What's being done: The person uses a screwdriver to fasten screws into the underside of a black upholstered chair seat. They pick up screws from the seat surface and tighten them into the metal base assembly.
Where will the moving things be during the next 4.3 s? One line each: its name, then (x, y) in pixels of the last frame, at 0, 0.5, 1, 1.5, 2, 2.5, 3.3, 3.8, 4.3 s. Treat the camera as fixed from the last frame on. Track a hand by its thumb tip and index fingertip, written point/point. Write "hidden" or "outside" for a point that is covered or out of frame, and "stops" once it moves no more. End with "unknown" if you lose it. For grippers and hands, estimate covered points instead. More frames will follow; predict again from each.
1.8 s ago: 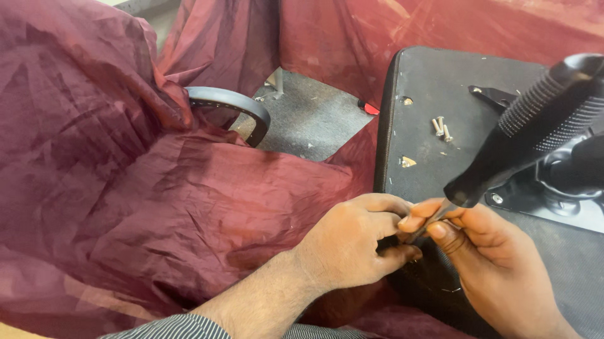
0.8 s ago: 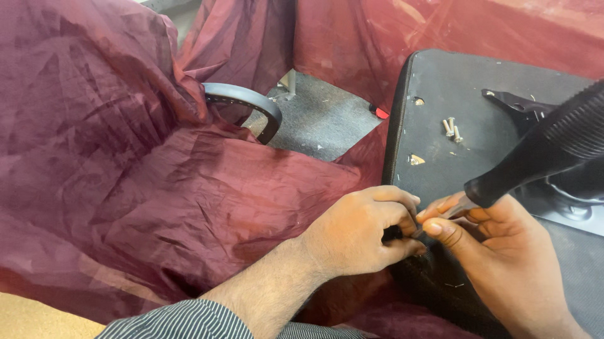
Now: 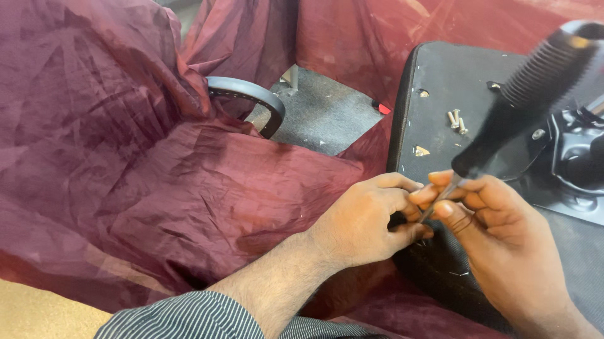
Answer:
black-handled screwdriver: (502, 125) (519, 148) (509, 137) (523, 157) (527, 154) (526, 151) (518, 146) (511, 141) (494, 145)
left hand: (424, 234)/(415, 221) (422, 234)/(416, 216) (418, 235)/(423, 222) (424, 237)/(417, 215) (425, 241)/(418, 204) (417, 232)/(413, 211) (420, 236)/(419, 208) (418, 235)/(420, 210) (417, 241)/(417, 215)
right hand: (444, 210)/(441, 191) (441, 214)/(442, 197) (446, 217)/(438, 196) (438, 220)/(433, 199) (451, 214)/(447, 198) (450, 215)/(441, 198) (440, 214)/(439, 195) (431, 212)/(437, 196) (433, 215)/(426, 199)

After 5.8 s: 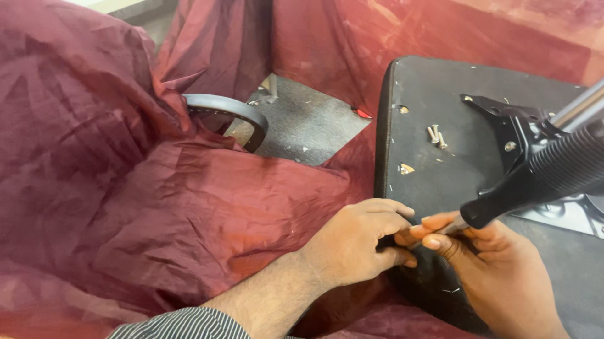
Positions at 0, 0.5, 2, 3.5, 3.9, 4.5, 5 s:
black-handled screwdriver: (521, 186) (496, 169) (494, 172) (488, 178) (478, 174) (533, 191) (516, 192)
left hand: (408, 265)/(407, 242) (410, 261)/(408, 237) (410, 261)/(407, 241) (409, 261)/(408, 243) (409, 267)/(406, 250) (406, 268)/(392, 221) (408, 277)/(377, 193)
right hand: (433, 240)/(428, 228) (416, 231)/(430, 212) (477, 199)/(568, 102) (467, 208)/(558, 113) (442, 209)/(545, 124) (569, 144)/(564, 150) (534, 120)/(528, 139)

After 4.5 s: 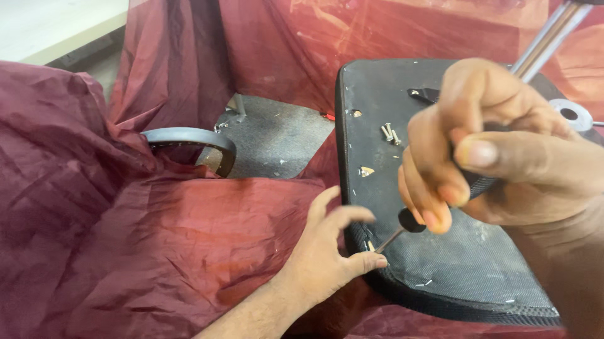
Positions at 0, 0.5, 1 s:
black-handled screwdriver: (462, 188) (456, 185) (431, 186)
left hand: (382, 265)/(363, 220) (384, 275)/(346, 195) (384, 266)/(372, 247)
right hand: (485, 140)/(484, 145) (461, 114)/(459, 133) (452, 141)/(493, 117)

